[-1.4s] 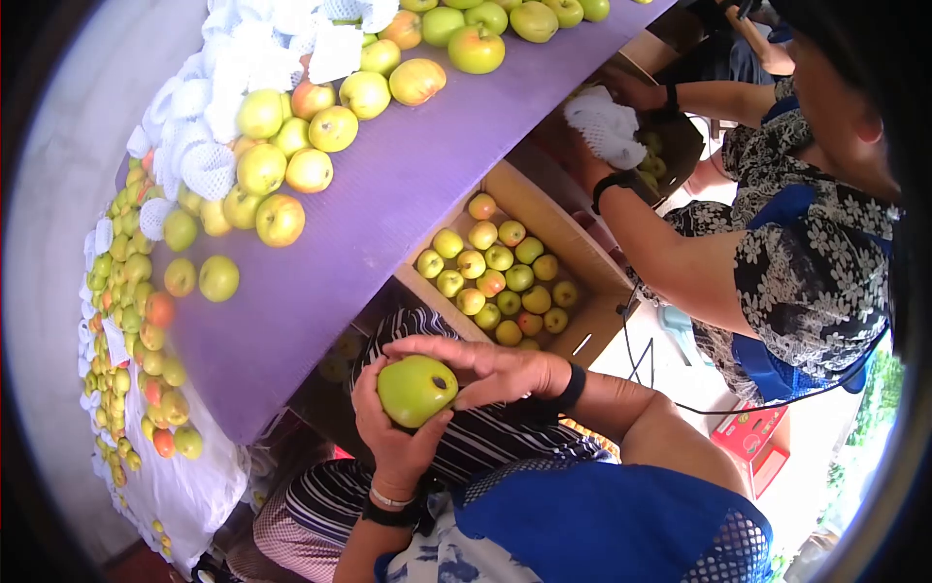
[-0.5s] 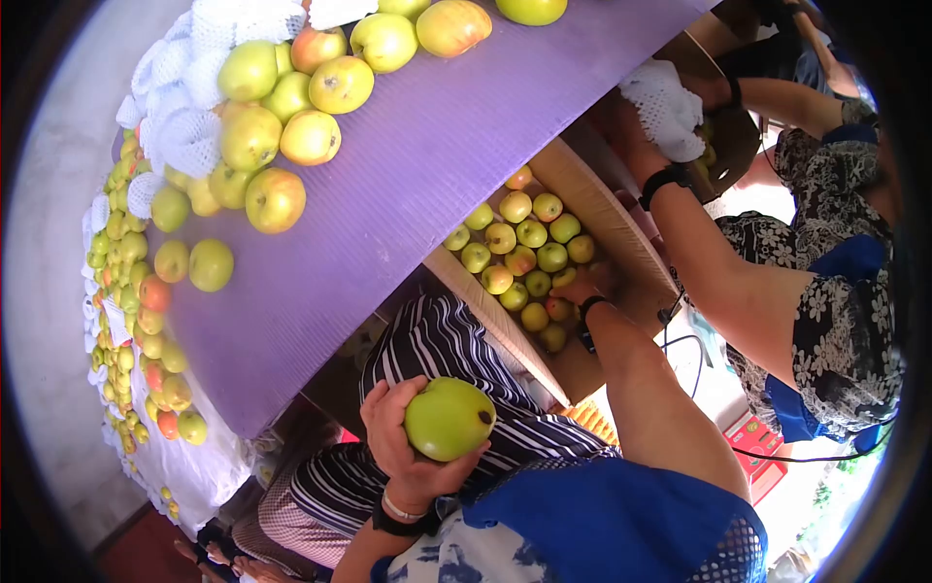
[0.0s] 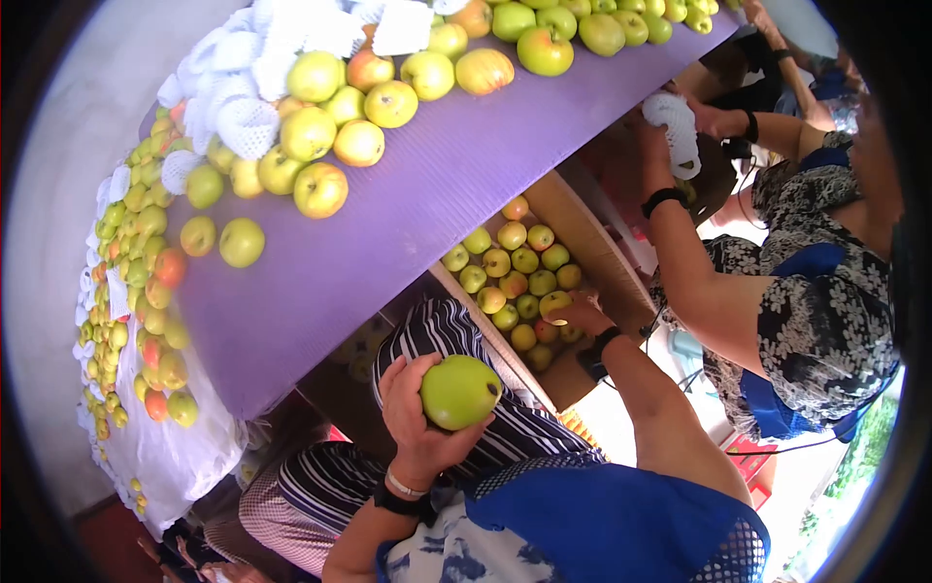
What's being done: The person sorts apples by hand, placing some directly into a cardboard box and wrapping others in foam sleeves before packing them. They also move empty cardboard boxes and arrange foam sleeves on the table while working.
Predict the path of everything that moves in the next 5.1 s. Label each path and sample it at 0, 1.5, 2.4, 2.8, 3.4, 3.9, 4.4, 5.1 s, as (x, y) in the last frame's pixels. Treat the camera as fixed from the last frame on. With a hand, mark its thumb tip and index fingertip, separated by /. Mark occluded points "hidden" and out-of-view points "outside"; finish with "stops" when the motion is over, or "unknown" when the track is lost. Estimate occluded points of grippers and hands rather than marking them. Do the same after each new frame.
green apple with dark spot: (460, 392) (181, 488) (150, 431) (159, 428) (164, 417) stops
yellow apple: (555, 306) (182, 484) (169, 401) stops
left hand: (487, 411)/(434, 361) (184, 510)/(169, 477) (144, 454)/(147, 426) (142, 439)/(150, 428) (159, 428)/(151, 422) (403, 412)/(401, 397) (424, 412)/(418, 393) (424, 417)/(420, 397)
right hand: (551, 323)/(571, 299) (307, 492)/(279, 463) (323, 460)/(311, 441) (320, 456)/(314, 436) (369, 408)/(364, 394) (544, 323)/(547, 319) (541, 350)/(538, 347) (543, 349)/(561, 335)

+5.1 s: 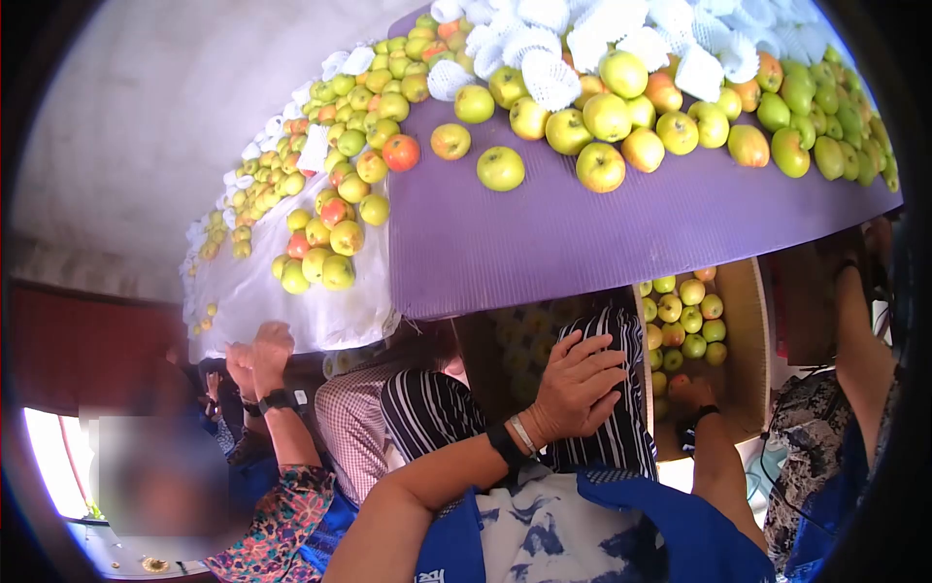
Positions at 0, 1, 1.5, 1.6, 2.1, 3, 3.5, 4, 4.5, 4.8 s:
red and yellow apple: hidden (452, 423) (350, 340) (345, 331) (344, 305) (318, 263) stops
orange-blushed yellow apple: hidden (411, 416) (318, 338) (312, 331) (313, 310) (278, 268) (278, 268) hidden hidden hidden
left hand: (613, 393)/(621, 375) (423, 390)/(452, 374) (320, 341)/(323, 328) (316, 333)/(315, 327) (332, 299)/(313, 312) (295, 262)/(285, 261) (314, 278)/(310, 270) (610, 380)/(614, 350) (627, 383)/(625, 358) (630, 385)/(627, 358)
right hand: (674, 393)/(691, 389) (454, 471)/(417, 427) (484, 400)/(481, 380) (485, 399)/(482, 379) (485, 410)/(483, 389) (472, 399)/(478, 378) (621, 369)/(615, 358) (677, 375)/(679, 377) (648, 365)/(658, 367) (654, 372)/(654, 377)

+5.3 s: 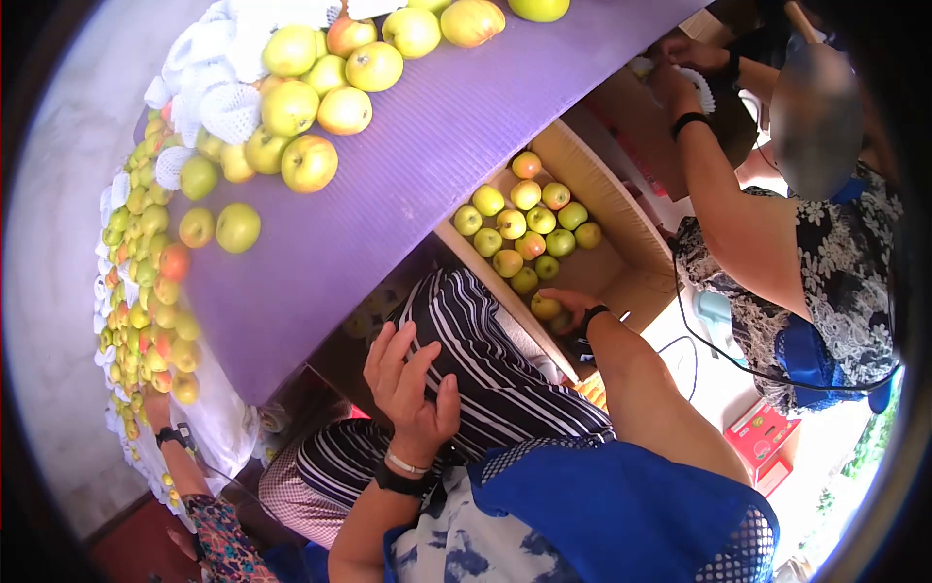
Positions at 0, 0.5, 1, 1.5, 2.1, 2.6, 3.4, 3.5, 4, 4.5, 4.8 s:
yellow-green apple: (562, 321) (523, 304) (295, 414) (184, 427) (187, 392) (187, 392) hidden hidden hidden hidden hidden
yellow-green apple: (546, 306) (460, 339) (269, 455) (176, 433) (188, 414) hidden hidden hidden hidden hidden hidden
left hand: (450, 375)/(433, 349) (427, 414)/(374, 356) (251, 467)/(254, 436) (165, 470)/(162, 443) (166, 444)/(173, 426) (181, 421)/(188, 412) (453, 369)/(441, 347) (449, 368)/(436, 344) (451, 368)/(438, 343) (457, 373)/(445, 344) (458, 374)/(445, 346)
right hand: (544, 298)/(544, 297) (557, 340)/(491, 313) (283, 494)/(257, 443) (312, 424)/(318, 419) (314, 421)/(325, 412) (308, 434)/(315, 427) (557, 226)/(555, 205) (555, 221)/(550, 203) (535, 257)/(533, 229) (537, 264)/(530, 235) (536, 272)/(536, 236)

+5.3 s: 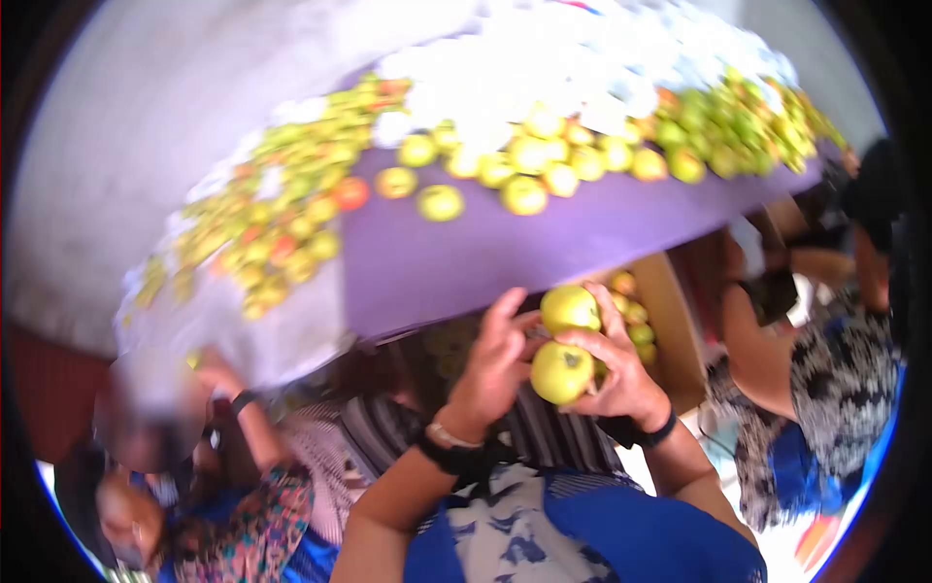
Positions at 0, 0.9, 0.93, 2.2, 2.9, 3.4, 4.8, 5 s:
yellow apple with faint blush: (562, 370) (246, 326) (242, 325) (254, 304) stops
yellow-green apple: (569, 310) (224, 320) (223, 321) hidden hidden hidden hidden hidden
left hand: (515, 334)/(528, 297) (217, 326)/(231, 307) (214, 325)/(227, 308) (221, 304)/(223, 302) (558, 383)/(561, 363) (555, 385)/(556, 370) (553, 392)/(561, 367) (552, 390)/(561, 362)
right hand: (566, 400)/(563, 339) (428, 379)/(428, 367) (428, 378)/(428, 367) (418, 371)/(421, 360) (607, 331)/(611, 323) (580, 325)/(599, 325) (596, 342)/(595, 319) (595, 346)/(603, 316)

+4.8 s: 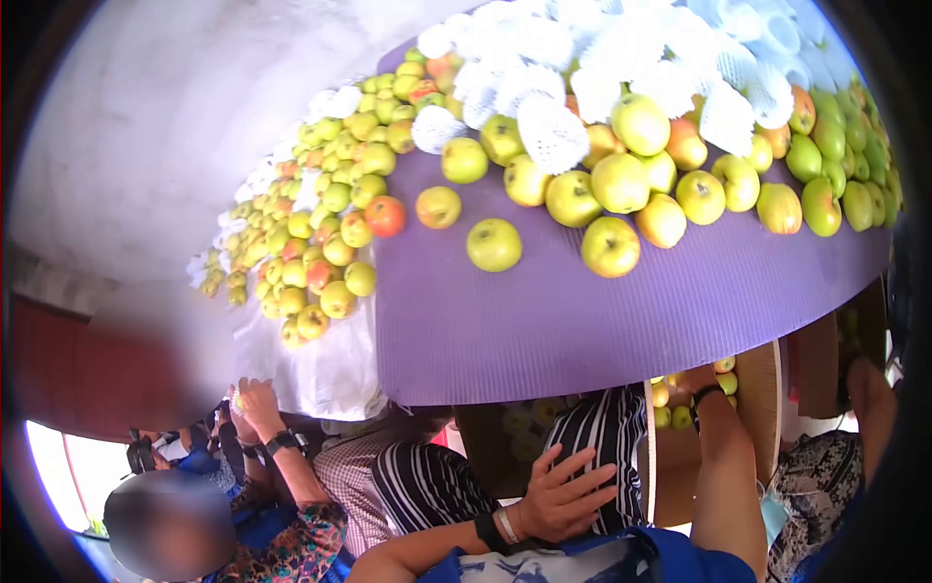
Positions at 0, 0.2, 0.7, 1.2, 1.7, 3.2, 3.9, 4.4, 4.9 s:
golden yellow apple: hidden (678, 378) (567, 577) (348, 492) (279, 375) (278, 337) (275, 330) stops
yellow-green apple: hidden hidden (553, 572) (312, 479) (255, 382) (254, 338) stops
left hand: (595, 513)/(612, 489) (593, 513)/(612, 490) (517, 511)/(553, 468) (312, 460)/(336, 447) (255, 381)/(264, 366) (286, 349)/(278, 337) (286, 358)/(281, 347) (549, 488)/(561, 475) (611, 483)/(615, 474)
right hand: (676, 388)/(681, 359) (674, 400)/(689, 364) outside/(574, 551) (396, 518)/(369, 487) (445, 476)/(446, 461) (446, 477)/(449, 462) (441, 479)/(440, 463) (689, 450)/(685, 446) (703, 399)/(700, 411)

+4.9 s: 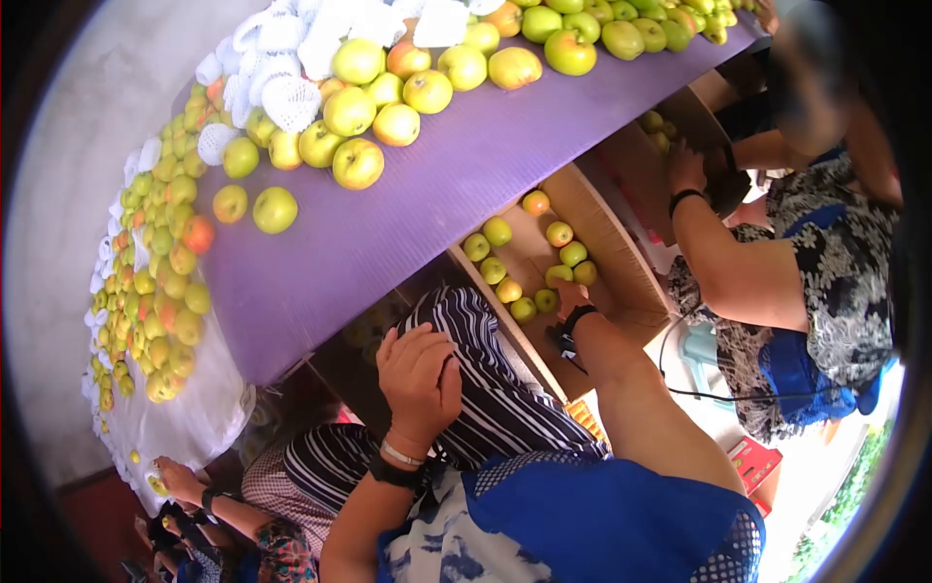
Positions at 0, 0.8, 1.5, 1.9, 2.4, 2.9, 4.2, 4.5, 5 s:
green apple: (559, 277) (553, 278) (535, 291) (559, 281) (294, 485) (164, 490) (149, 426) stops
green apple: hidden hidden hidden (566, 263) (256, 494) (180, 434) (161, 418) (159, 423) (150, 437)
left hand: (453, 359)/(452, 349) (457, 353)/(456, 339) (454, 356)/(455, 341) (466, 365)/(463, 348) (305, 494)/(297, 399) (179, 468)/(175, 431) (188, 394)/(156, 412) (150, 386)/(138, 390) (444, 359)/(431, 330)
right hand: (552, 274)/(558, 287) (542, 291)/(551, 272) (533, 287)/(537, 290) (569, 281)/(557, 272) (334, 500)/(306, 422) (307, 448)/(293, 423) (330, 436)/(332, 423) (319, 428)/(317, 418) (522, 274)/(520, 269)

